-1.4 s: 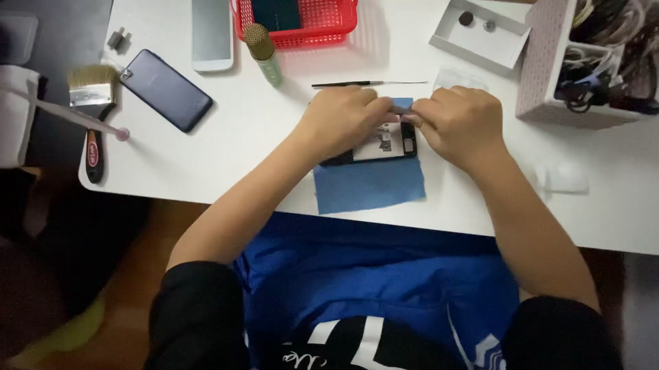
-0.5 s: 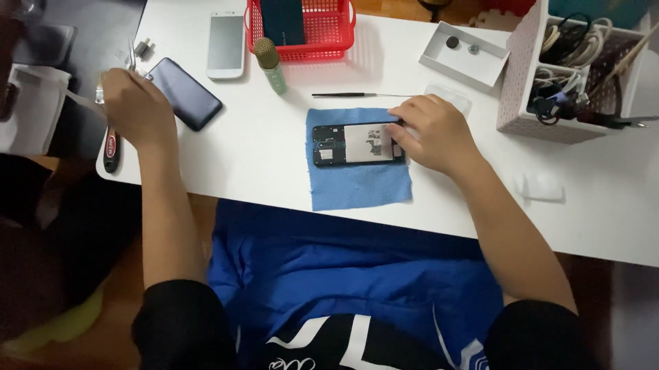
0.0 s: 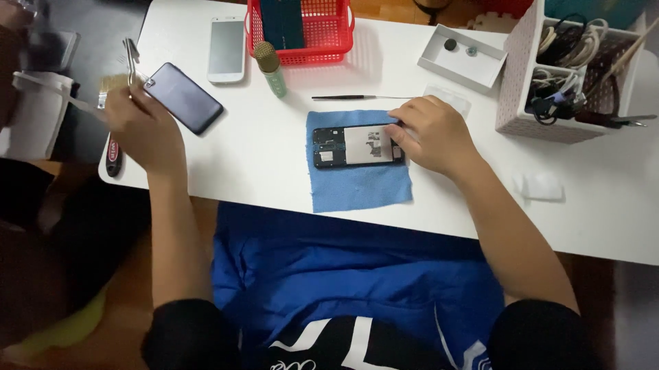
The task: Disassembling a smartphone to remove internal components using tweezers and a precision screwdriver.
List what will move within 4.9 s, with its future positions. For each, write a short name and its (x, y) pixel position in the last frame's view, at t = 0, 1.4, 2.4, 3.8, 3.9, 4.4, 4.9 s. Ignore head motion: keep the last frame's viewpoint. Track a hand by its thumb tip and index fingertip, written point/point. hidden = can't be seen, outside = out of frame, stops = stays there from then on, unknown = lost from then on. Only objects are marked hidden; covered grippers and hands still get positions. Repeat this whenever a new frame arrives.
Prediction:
metal tweezers and grey toothbrush bunch: (132, 66) (382, 131) (384, 131) (360, 118) (360, 118) (358, 118) (375, 126)
left hand: (133, 85)/(137, 89) (362, 148)/(360, 148) (362, 150)/(362, 150) (338, 140)/(341, 142) (337, 140)/(340, 143) (335, 139)/(339, 142) (346, 142)/(350, 146)
right hand: (390, 128)/(392, 116) (422, 89)/(419, 97) (440, 83)/(428, 93) (446, 86)/(440, 94) (439, 95)/(433, 104) (444, 86)/(450, 106) (384, 127)/(381, 105)

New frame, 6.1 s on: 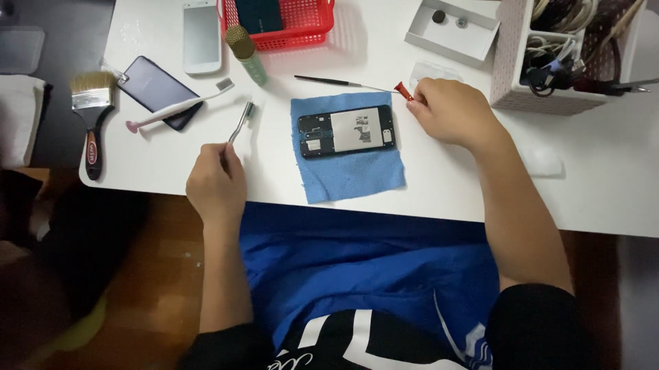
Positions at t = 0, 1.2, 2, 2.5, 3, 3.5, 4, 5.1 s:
red precision screwdriver: (406, 94) (409, 83) (404, 79) (396, 87) (397, 80) (401, 88) (397, 91) (395, 92)
metal tweezers and grey toothbrush bunch: (238, 127) (234, 151) stops
left hand: (225, 148)/(226, 152) (379, 142)/(369, 104) (376, 137)/(364, 100) (375, 140)/(362, 105) (376, 139)/(363, 104) (375, 139)/(361, 105) (376, 140)/(362, 106) (340, 47)/(347, 56)
right hand: (415, 105)/(424, 111) (400, 84)/(410, 93) (391, 94)/(400, 93) (384, 102)/(391, 101) (395, 90)/(389, 69) (405, 84)/(396, 66) (402, 86)/(393, 67) (384, 95)/(390, 78)

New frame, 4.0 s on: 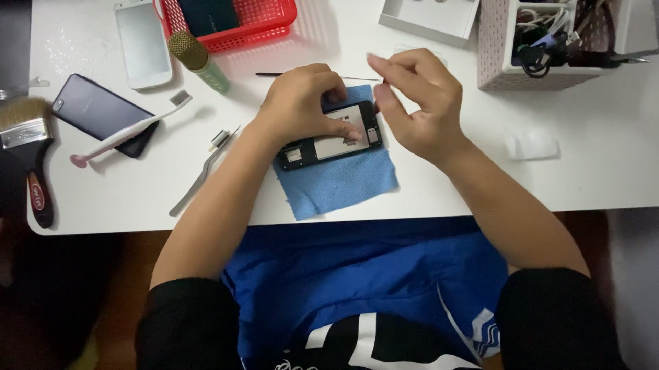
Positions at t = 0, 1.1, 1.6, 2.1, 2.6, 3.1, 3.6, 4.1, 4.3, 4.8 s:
left hand: (359, 139)/(339, 102) (307, 42)/(315, 50) (322, 70)/(307, 82) (336, 81)/(320, 89) (330, 79)/(313, 90) (321, 65)/(305, 82) (253, 19)/(266, 28) (288, 31)/(298, 44) (300, 36)/(304, 54) (313, 45)/(313, 64)
right hand: (383, 81)/(371, 62) (364, 95)/(370, 76) (370, 90)/(373, 69) (377, 83)/(374, 62) (369, 85)/(377, 67) (373, 83)/(373, 62) (376, 79)/(376, 56) (375, 82)/(375, 62) (392, 69)/(387, 41) (381, 76)/(379, 53)

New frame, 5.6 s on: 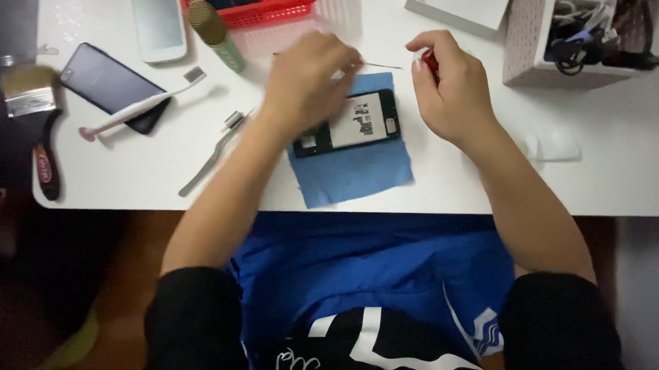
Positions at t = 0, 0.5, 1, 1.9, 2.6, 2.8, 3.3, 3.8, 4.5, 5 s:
red precision screwdriver: (428, 62) (440, 67) (424, 58) (431, 56) (433, 55) (434, 54) (424, 65) (405, 96) hidden hidden
metal tweezers and grey toothbrush bunch: (214, 154) (224, 143) (247, 134) (379, 125) (387, 138) (359, 119) (371, 126) (357, 117) (355, 114) (353, 113)
left hand: (348, 65)/(355, 63) (224, 163)/(207, 152) (207, 152)/(210, 156) (352, 145)/(348, 144) (349, 145)/(345, 145) (336, 138)/(331, 137) (338, 138)/(334, 142) (331, 134)/(329, 137) stops
right hand: (423, 63)/(411, 50) (431, 67)/(423, 50) (418, 59)/(408, 43) (424, 56)/(412, 45) (425, 53)/(415, 43) (428, 52)/(416, 44) (418, 70)/(413, 74) (396, 108)/(399, 110) (398, 101)/(402, 106) (397, 100)/(403, 104)

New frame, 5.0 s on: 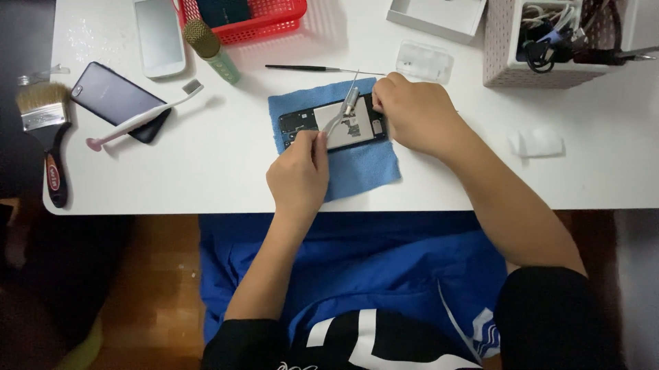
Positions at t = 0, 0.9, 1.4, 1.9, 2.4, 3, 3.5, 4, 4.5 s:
red precision screwdriver: hidden hidden (416, 58) (430, 47) (409, 77) (401, 85) (398, 87) stops
left hand: (319, 137)/(319, 143) (321, 138)/(321, 143) (322, 137)/(320, 144) (323, 138)/(320, 145) (333, 140)/(325, 140) (340, 144)/(326, 138) stops
right hand: (382, 105)/(389, 109) (393, 105)/(390, 108) (434, 75)/(417, 70) (419, 42)/(417, 41) (412, 50)/(401, 81) (397, 61)/(396, 89) (374, 85)/(378, 74) (376, 95)/(374, 77) (373, 80)/(372, 60)

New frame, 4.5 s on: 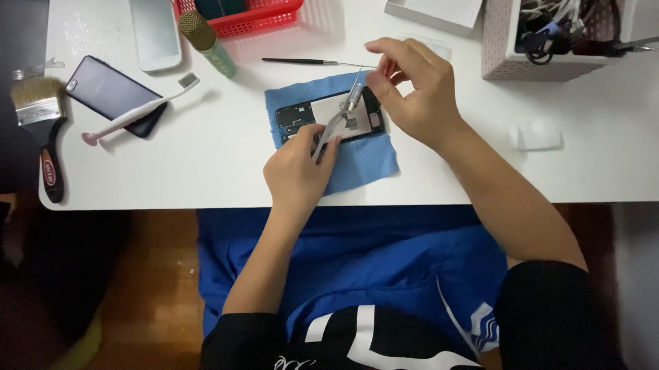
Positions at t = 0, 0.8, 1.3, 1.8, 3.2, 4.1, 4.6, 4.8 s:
red precision screwdriver: (391, 76) (384, 80) (382, 83) (387, 85) (425, 55) (381, 101) (383, 98) (383, 95)
metal tweezers and grey toothbrush bunch: (336, 120) (332, 114) (335, 105) stops
left hand: (337, 138)/(322, 131) (312, 132)/(309, 120) (312, 131)/(317, 128) (316, 132)/(318, 130) stops
right hand: (369, 71)/(368, 51) (390, 64)/(373, 46) (386, 67)/(369, 45) (388, 59)/(374, 38) (403, 54)/(398, 37) (387, 109)/(385, 105) (384, 106)/(386, 106) (381, 106)/(386, 106)

